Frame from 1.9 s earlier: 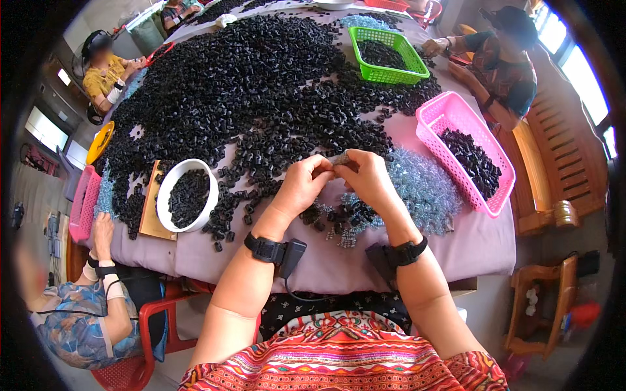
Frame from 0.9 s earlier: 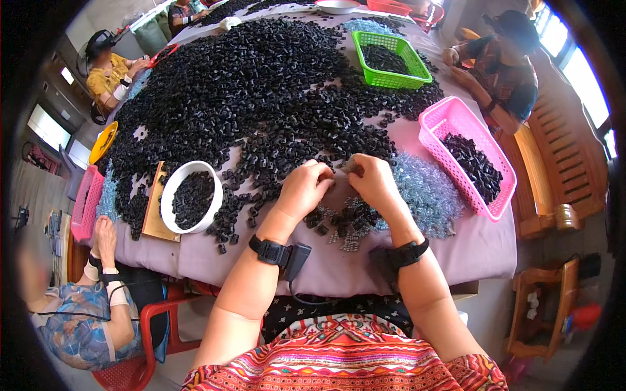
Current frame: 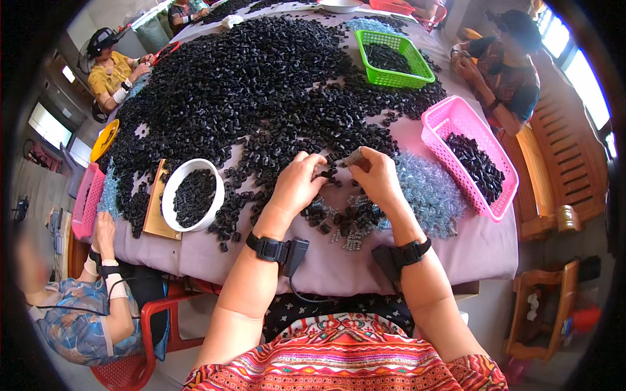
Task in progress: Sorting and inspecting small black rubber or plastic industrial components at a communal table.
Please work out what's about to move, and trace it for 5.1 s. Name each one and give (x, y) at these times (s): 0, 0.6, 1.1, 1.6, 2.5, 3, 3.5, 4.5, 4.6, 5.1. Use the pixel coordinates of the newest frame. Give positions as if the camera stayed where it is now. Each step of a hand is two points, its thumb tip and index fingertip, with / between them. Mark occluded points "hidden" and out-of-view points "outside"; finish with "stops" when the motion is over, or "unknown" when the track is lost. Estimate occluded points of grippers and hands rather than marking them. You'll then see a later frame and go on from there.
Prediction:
small black plastic component: (328, 173) (333, 166) (320, 169) (328, 173) (335, 171) (332, 166) (325, 159) (336, 164) stops
left hand: (322, 181)/(322, 169) (332, 171)/(333, 164) (327, 174)/(326, 164) (328, 178)/(328, 167) (335, 178)/(337, 170) (332, 169)/(332, 165) (324, 161)/(322, 157) (338, 171)/(339, 168) (336, 169)/(338, 167) (335, 167)/(337, 164)
right hand: (353, 167)/(359, 164) (347, 165)/(351, 162) (356, 161)/(360, 157) (353, 169)/(358, 163) (343, 172)/(347, 167) (341, 170)/(344, 164) (341, 189)/(343, 179) (341, 161)/(338, 160) stops

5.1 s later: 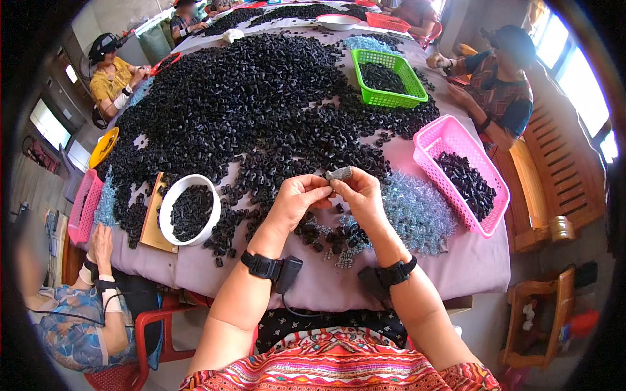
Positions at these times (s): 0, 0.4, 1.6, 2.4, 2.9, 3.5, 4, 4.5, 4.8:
small black plastic component: (329, 183) (324, 183) (331, 191) (332, 190) (332, 190) (330, 189) (325, 190) (394, 158) hidden
left hand: (328, 187)/(331, 184) (320, 184)/(326, 182) (329, 190)/(330, 199) (329, 190)/(332, 195) (329, 192)/(331, 194) (325, 186)/(331, 188) (323, 188)/(328, 193) (305, 167)/(312, 175) (312, 177)/(315, 177)
right hand: (333, 181)/(331, 179) (329, 188)/(329, 180) (323, 205)/(337, 194) (321, 203)/(335, 190) (323, 202)/(335, 190) (319, 202)/(332, 188) (319, 200)/(332, 192) (383, 163)/(396, 156) (450, 178)/(464, 164)

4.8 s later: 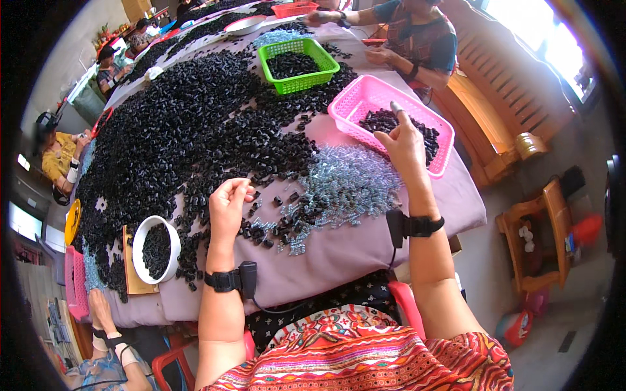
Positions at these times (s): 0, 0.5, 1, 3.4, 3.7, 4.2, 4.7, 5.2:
left hand: (246, 181)/(250, 180) (232, 191)/(233, 185) (228, 191)/(230, 185) (221, 192)/(223, 187) (222, 190)/(225, 186) (230, 195)/(232, 191) (239, 195)/(240, 190) (246, 194)/(246, 191)
right hand: (380, 134)/(391, 115) (463, 190)/(472, 183) (458, 284)/(470, 286) (461, 330)/(469, 337) (462, 337)/(471, 345) (453, 338)/(463, 345) (457, 336)/(465, 342) (462, 334)/(466, 341)

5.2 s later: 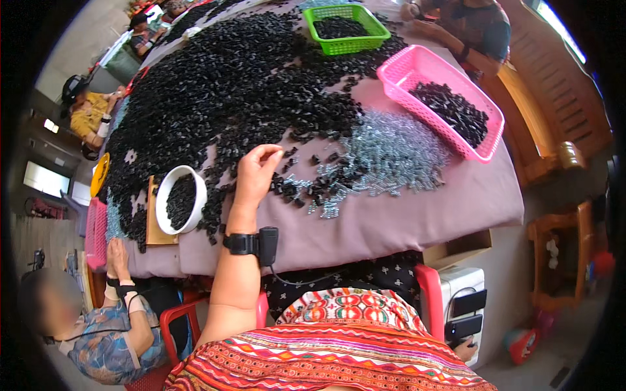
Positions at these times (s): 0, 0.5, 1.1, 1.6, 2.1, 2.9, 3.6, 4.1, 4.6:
small black plastic component: hidden hidden hidden (293, 154) (296, 140) (307, 142) (307, 149) (296, 149) (274, 132)
left hand: (279, 153)/(280, 150) (289, 150)/(285, 147) (296, 157)/(293, 150) (289, 158)/(288, 152) (293, 153)/(292, 140) (303, 149)/(304, 147) (305, 150)/(309, 149) (300, 149)/(302, 153) (269, 129)/(275, 129)
right hand: (473, 336)/(474, 344) (512, 304)/(518, 303) (342, 169)/(347, 164) (305, 162)/(302, 152) (320, 133)/(322, 135) (313, 138)/(313, 136) (312, 146)/(311, 144) (303, 151)/(293, 146) (290, 135)/(285, 126)

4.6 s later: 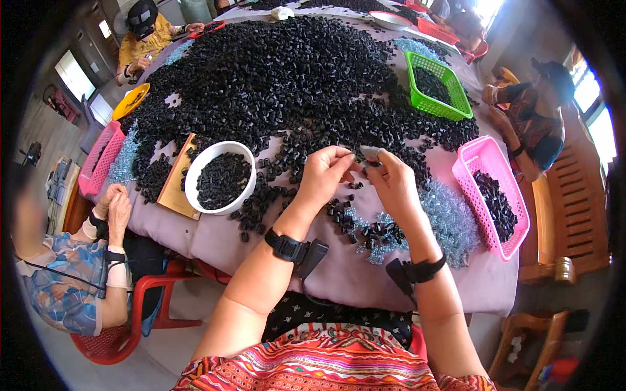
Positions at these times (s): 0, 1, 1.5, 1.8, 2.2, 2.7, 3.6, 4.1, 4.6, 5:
small black plastic component: (354, 159) (373, 180) (375, 183) (374, 183) (371, 182) (367, 181) (489, 170) hidden hidden hidden
left hand: (352, 155)/(356, 158) (369, 183)/(372, 182) (372, 188)/(375, 187) (372, 188)/(374, 187) (367, 176)/(373, 177) (365, 177)/(372, 183) (346, 177)/(344, 173) (329, 161)/(325, 160) (335, 182)/(336, 172) (346, 183)/(348, 170)
right hand: (370, 171)/(368, 160) (383, 178)/(379, 169) (382, 183)/(380, 178) (379, 183)/(378, 180) (357, 192)/(367, 170) (361, 188)/(367, 174) (474, 161)/(490, 155) (392, 195)/(393, 188) (386, 188)/(383, 181) (382, 192)/(379, 184)

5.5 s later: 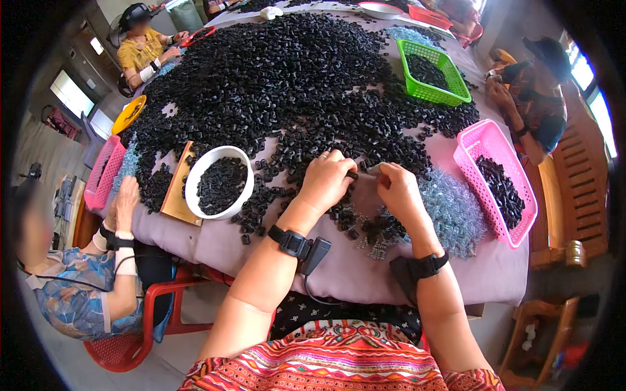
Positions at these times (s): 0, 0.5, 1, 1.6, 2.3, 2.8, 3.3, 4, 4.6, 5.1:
small black plastic component: (352, 175) (351, 167) (370, 175) (370, 175) (362, 172) (366, 175) (348, 165) (366, 169) (364, 173) (364, 176)
left hand: (349, 179)/(351, 170) (351, 173)/(351, 165) (369, 179)/(371, 176) (369, 178)/(369, 175) (363, 174)/(365, 174) (365, 175)/(366, 175) (345, 155)/(347, 154) (361, 171)/(363, 169) (363, 177)/(365, 175) (363, 180)/(364, 177)
right hand: (382, 184)/(382, 177) (381, 176)/(379, 167) (378, 166)/(377, 151) (381, 167)/(382, 147) (370, 173)/(367, 165) (370, 171)/(368, 163) (366, 173)/(367, 168) (375, 167)/(372, 165) (374, 177)/(372, 172) (374, 177)/(371, 170)

